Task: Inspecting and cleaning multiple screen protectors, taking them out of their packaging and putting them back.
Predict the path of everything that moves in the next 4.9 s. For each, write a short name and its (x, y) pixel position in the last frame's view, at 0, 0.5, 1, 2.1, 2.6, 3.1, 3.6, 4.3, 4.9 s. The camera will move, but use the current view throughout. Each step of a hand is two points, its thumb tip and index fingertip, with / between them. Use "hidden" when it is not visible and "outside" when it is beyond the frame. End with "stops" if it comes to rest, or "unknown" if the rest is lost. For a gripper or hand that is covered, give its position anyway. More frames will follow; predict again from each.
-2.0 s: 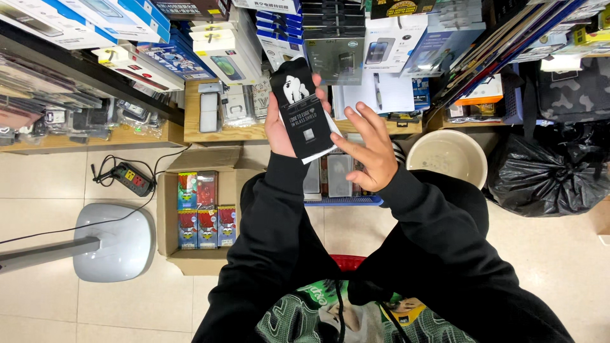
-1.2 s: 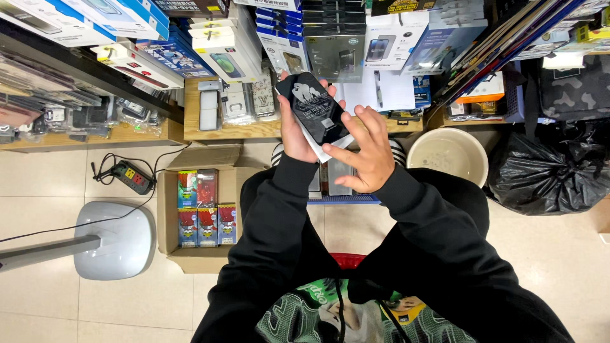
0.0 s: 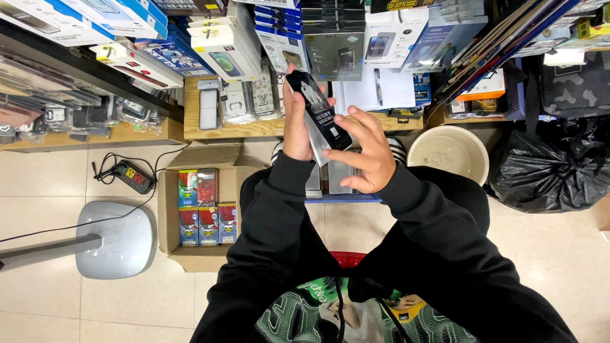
black glass screen protector with gorilla print: (319, 111) (335, 116) (352, 139) (352, 136) (356, 132) (362, 131) (380, 126) stops
white protective sleeve: (314, 136) (329, 138) (346, 153) (346, 149) (344, 137) (346, 132) (336, 132) stops
left hand: (294, 92)/(289, 71) (318, 101)/(318, 73) (357, 124)/(358, 90) (366, 140)/(350, 92) (367, 148)/(340, 89) (372, 152)/(342, 91) (347, 120)/(335, 92) stops
right hand: (344, 189)/(322, 154) (354, 166)/(330, 134) (369, 139)/(355, 100) (371, 142)/(354, 105) (377, 138)/(363, 96) (368, 135)/(360, 98) (419, 92)/(361, 94) (417, 97)/(366, 85) (412, 92)/(365, 83)

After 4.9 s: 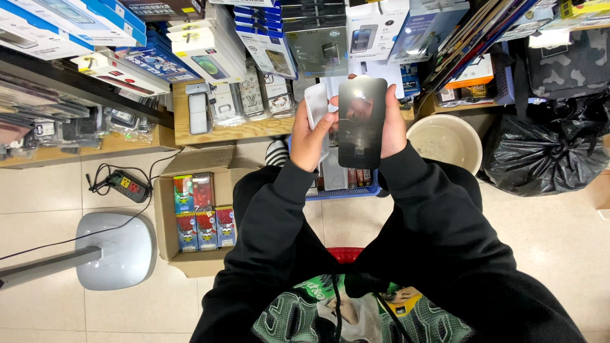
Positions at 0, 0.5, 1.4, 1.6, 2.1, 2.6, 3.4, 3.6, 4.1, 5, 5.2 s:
black glass screen protector with gorilla print: (361, 122) (361, 122) (360, 122) (360, 123) (360, 122) (359, 122) (350, 121) (342, 113) (323, 125) (334, 135) (336, 133)
white protective sleeve: (321, 126) (321, 125) (320, 124) (320, 125) (320, 124) (319, 124) (324, 119) (333, 117) (296, 107) (307, 115) (309, 116)
left hand: (331, 113)/(321, 93) (329, 112)/(320, 94) (329, 111)/(320, 94) (327, 112)/(318, 95) (327, 112)/(317, 94) (329, 113)/(319, 94) (340, 119)/(322, 94) (347, 122)/(333, 94) (299, 109)/(338, 100) (314, 116)/(347, 107) (312, 115)/(337, 106)
right hand: (394, 85)/(348, 78) (393, 85)/(346, 78) (393, 86)/(343, 81) (393, 87)/(345, 80) (394, 84)/(348, 87) (390, 86)/(348, 78) (375, 90)/(349, 78) (355, 105)/(356, 77) (362, 112)/(358, 81) (360, 130)/(352, 85) (350, 135)/(337, 95)

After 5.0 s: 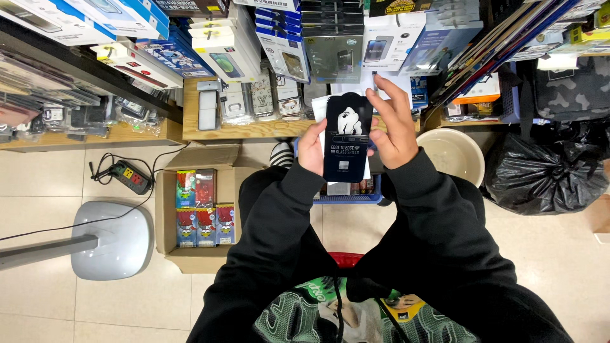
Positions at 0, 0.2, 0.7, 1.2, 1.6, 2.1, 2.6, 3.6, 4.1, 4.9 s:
black glass screen protector with gorilla print: (347, 137) (348, 137) (309, 111) (334, 131) (346, 140) (347, 144) (343, 139) (343, 139) (345, 136) (379, 142)
white protective sleeve: (322, 116) (322, 118) (280, 95) (310, 110) (325, 122) (328, 124) (317, 115) (319, 115) (319, 116) (348, 158)
left hand: (329, 117)/(362, 111) (326, 116)/(350, 110) (284, 99)/(317, 82) (306, 106)/(339, 103) (329, 117)/(353, 122) (332, 121)/(354, 123) (326, 120)/(356, 118) (329, 114)/(350, 109) (326, 118)/(361, 115) (347, 126)/(376, 139)
right hand: (375, 133)/(369, 90) (363, 138)/(353, 98) (320, 187)/(301, 156) (329, 173)/(312, 143) (348, 149)/(335, 113) (344, 151)/(333, 111) (363, 132)/(365, 88) (364, 130)/(365, 92) (377, 120)/(370, 90) (411, 143)/(366, 106)

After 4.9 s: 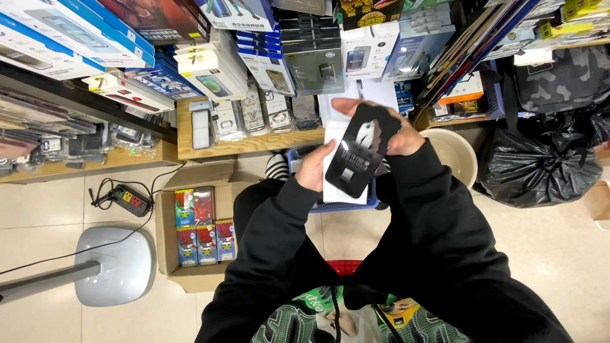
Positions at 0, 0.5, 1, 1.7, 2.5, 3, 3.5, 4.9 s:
black glass screen protector with gorilla print: (362, 150) (379, 123) (387, 120) (347, 143) (324, 145) (300, 131) (293, 125) (327, 136)
white protective sleeve: (335, 167) (325, 140) (327, 141) (356, 180) (325, 172) (302, 158) (295, 149) (315, 139)
gray cleaning cloth: hidden hidden hidden hidden (362, 168) (364, 162) hidden (357, 108)
left hand: (332, 135)/(361, 145) (320, 128)/(322, 131) (325, 135)/(322, 138) (334, 124)/(343, 121) (302, 128)/(347, 132) (277, 125)/(311, 111) (266, 119)/(310, 110) (311, 127)/(331, 117)
right hand: (392, 148)/(347, 115) (402, 115)/(367, 90) (430, 92)/(362, 91) (376, 99)/(340, 88) (376, 90)/(354, 90) (365, 168)/(371, 166) (364, 164)/(368, 162) (366, 97)/(362, 93)

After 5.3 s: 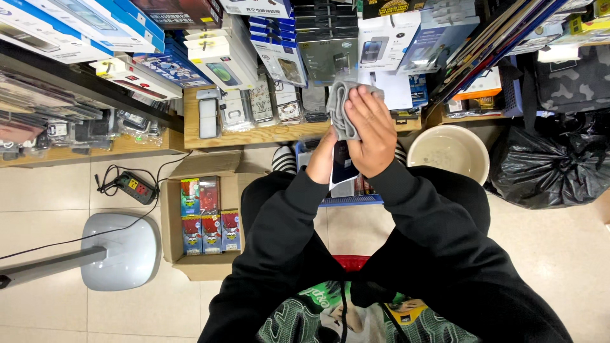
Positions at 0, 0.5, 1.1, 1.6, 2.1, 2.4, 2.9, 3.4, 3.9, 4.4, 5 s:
black glass screen protector with gorilla print: (343, 143) (319, 118) (335, 131) (331, 132) (303, 115) (319, 126) (310, 124) (328, 132) (344, 138) (331, 130) (304, 115)
white protective sleeve: (333, 169) (327, 155) (320, 139) (322, 144) (293, 131) (316, 153) (302, 152) (312, 157) (330, 144) (314, 148) (294, 137)
gray cleaning cloth: (347, 110) (325, 149) (368, 116) (354, 122) (352, 144) (383, 105) (357, 119) (372, 121) (361, 110) (342, 126) (344, 151)
left hand: (336, 125)/(343, 110) (296, 116)/(331, 103) (311, 126)/(331, 115) (312, 129)/(322, 113) (281, 106)/(307, 88) (300, 110)/(321, 101) (285, 114)/(314, 97) (307, 117)/(340, 104) (328, 124)/(343, 107) (310, 123)/(330, 113) (286, 106)/(312, 88)
right hand: (349, 118)/(345, 102) (316, 167)/(308, 153) (378, 97)/(372, 96) (356, 111)/(368, 112) (355, 128)/(362, 131) (388, 98)/(396, 89) (360, 139)/(361, 134) (385, 105)/(376, 107) (362, 114)/(353, 104) (327, 154)/(315, 138) (359, 151)/(347, 133)

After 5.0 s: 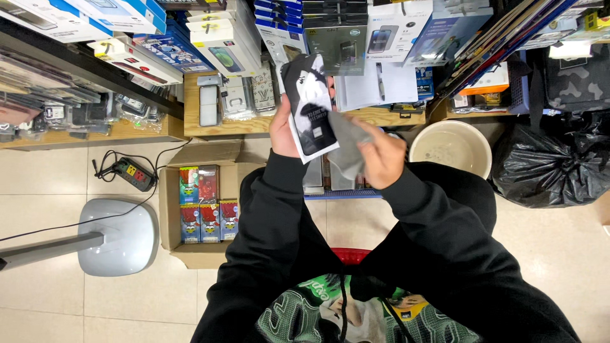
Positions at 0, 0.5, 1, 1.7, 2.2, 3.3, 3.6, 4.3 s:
black glass screen protector with gorilla print: (309, 105) (342, 128) (330, 121) (304, 102) (347, 124) (308, 103) (341, 120) (331, 109)
white protective sleeve: (297, 127) (327, 154) (317, 160) (290, 126) (329, 132) (292, 117) (328, 112) (316, 113)
gray cleaning cloth: (349, 142) (353, 109) (342, 119) (327, 160) (370, 94) (357, 136) (378, 110) (338, 135)
left hand: (290, 95)/(318, 76) (332, 117)/(342, 101) (312, 114)/(326, 108) (284, 92)/(312, 72) (327, 108)/(342, 97) (283, 92)/(309, 70) (326, 111)/(334, 94) (318, 107)/(328, 85)
right hand: (363, 143)/(352, 124) (340, 130)/(327, 117) (328, 152)/(310, 139) (341, 169)/(325, 153) (380, 106)/(372, 88) (372, 119)/(362, 110) (386, 87)/(387, 82) (338, 121)/(349, 119)

